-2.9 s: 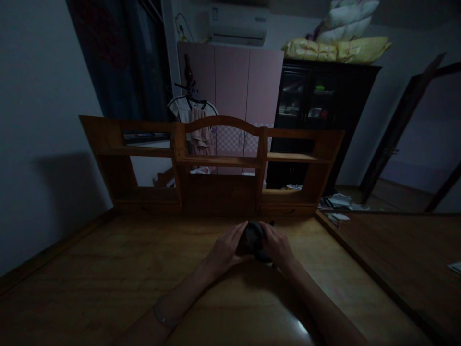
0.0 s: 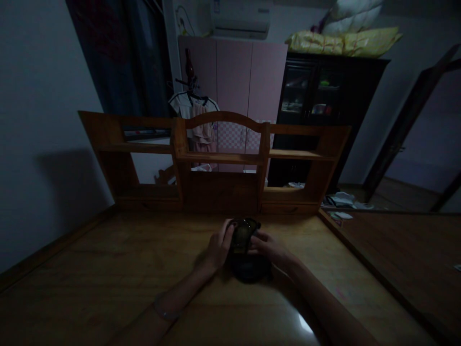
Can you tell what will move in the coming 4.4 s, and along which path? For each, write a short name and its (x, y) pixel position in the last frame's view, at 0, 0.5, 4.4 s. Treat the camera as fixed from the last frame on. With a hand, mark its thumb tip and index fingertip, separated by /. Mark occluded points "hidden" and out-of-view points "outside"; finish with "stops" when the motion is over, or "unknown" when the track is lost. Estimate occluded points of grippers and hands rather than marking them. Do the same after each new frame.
small clear glass cup: (241, 238) (242, 237) (231, 229)
dark gray and yellow cloth: (252, 261) (248, 257) (245, 254)

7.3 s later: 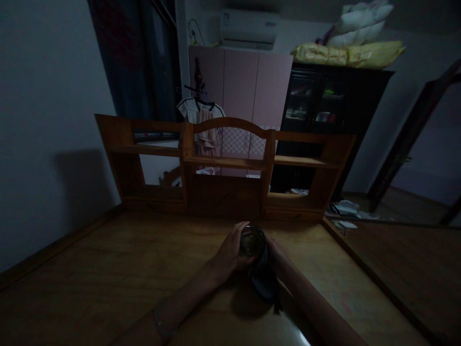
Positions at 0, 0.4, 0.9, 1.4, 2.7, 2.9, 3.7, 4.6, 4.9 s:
small clear glass cup: (251, 241) (243, 234) (240, 241) (245, 244) (239, 239) stops
dark gray and yellow cloth: hidden (262, 256) (260, 244) (255, 248) (253, 233) (257, 235) (254, 238) (257, 241) (253, 238)
left hand: (255, 258)/(250, 224) (245, 244)/(239, 216) (237, 240)/(245, 222) (241, 245)/(249, 226) (234, 244)/(243, 223) (239, 243)/(244, 224) (239, 244)/(244, 225) (239, 248)/(243, 225) (238, 249)/(244, 226)

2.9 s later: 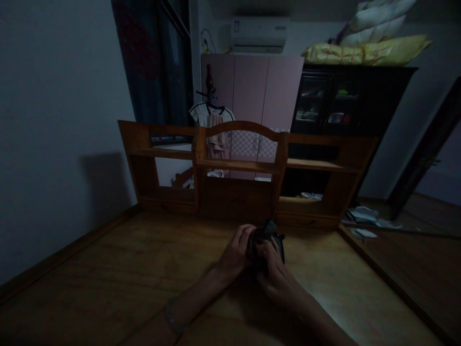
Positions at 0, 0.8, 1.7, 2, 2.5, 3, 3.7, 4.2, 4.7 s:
dark gray and yellow cloth: (270, 240) (268, 244) (270, 247) (267, 244) (269, 246) (264, 247) (267, 246) (262, 242) (260, 239)
left hand: (251, 247)/(257, 228) (251, 249)/(257, 229) (252, 253)/(256, 230) (250, 254)/(257, 231) (255, 253)/(256, 231) (255, 264)/(259, 235) (256, 260)/(256, 233) (255, 253)/(255, 228) (245, 244)/(250, 223)
right hand: (265, 271)/(256, 255) (264, 271)/(257, 254) (266, 267)/(256, 249) (266, 262)/(256, 248) (265, 270)/(257, 255) (265, 261)/(257, 256) (266, 266)/(263, 257) (266, 256)/(257, 254) (268, 256)/(256, 250)

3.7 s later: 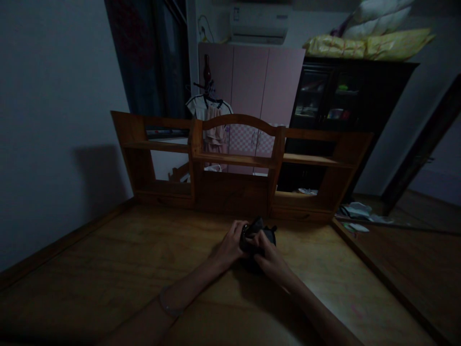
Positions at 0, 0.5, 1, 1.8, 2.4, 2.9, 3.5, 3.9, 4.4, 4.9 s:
small clear glass cup: (246, 237) (245, 235) (244, 231) (250, 235) (252, 238) (252, 240) (252, 242) (252, 240) (254, 246) (254, 247)
dark gray and yellow cloth: (261, 238) (256, 234) (254, 232) (265, 245) (263, 244) stops
left hand: (250, 251)/(251, 225) (249, 245)/(249, 220) (240, 236)/(245, 215) (252, 245)/(250, 221) (257, 253)/(255, 225) (257, 255)/(257, 227) (257, 257)/(257, 226) (256, 255)/(255, 225) (262, 264)/(256, 230) (260, 263)/(258, 231)
right hand: (260, 257)/(256, 248) (260, 247)/(251, 245) (261, 247)/(251, 242) (269, 234)/(264, 224) (262, 236)/(259, 226) (263, 236)/(259, 228) (265, 236)/(259, 232) (267, 234)/(263, 232) (265, 235)/(260, 230) (261, 242)/(258, 231)

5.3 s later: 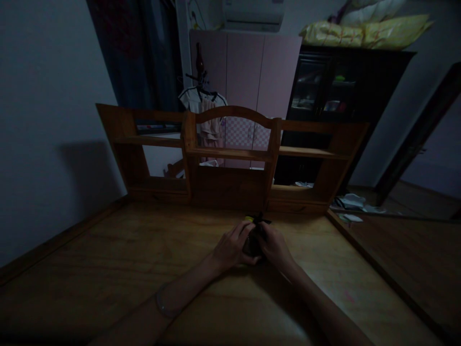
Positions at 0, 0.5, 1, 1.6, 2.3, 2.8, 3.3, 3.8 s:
small clear glass cup: (251, 241) (249, 235) (250, 238) (250, 239) (250, 231) (250, 229) stops
dark gray and yellow cloth: (259, 235) (260, 242) (260, 242) (260, 241) (261, 243) (263, 252) stops
left hand: (258, 258)/(257, 226) (257, 250)/(251, 221) (254, 254)/(255, 224) (257, 255)/(257, 225) (255, 243)/(251, 217) (257, 242)/(249, 215) (249, 238)/(248, 213) (250, 240)/(247, 215)
right hand: (259, 235)/(254, 228) (259, 232)/(256, 226) (259, 235)/(254, 227) (260, 233)/(254, 229) (265, 225)/(261, 218) (265, 224)/(258, 216) (258, 234)/(257, 218) (258, 232)/(255, 220)

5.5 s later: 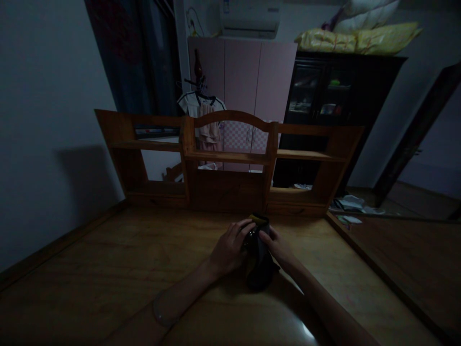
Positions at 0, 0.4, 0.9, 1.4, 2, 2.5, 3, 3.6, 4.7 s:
left hand: (250, 246)/(255, 224) (253, 248)/(253, 222) (256, 250)/(249, 220) (251, 244)/(242, 217) (254, 251)/(248, 219) (252, 251)/(254, 225) (246, 243)/(260, 230) (248, 243)/(255, 228) (251, 246)/(246, 220)
right hand: (259, 232)/(256, 225) (258, 233)/(255, 226) (256, 236)/(254, 224) (253, 240)/(253, 225) (253, 240)/(253, 224) (258, 233)/(254, 224) (258, 241)/(252, 226) (253, 249)/(256, 221) (253, 244)/(253, 223)

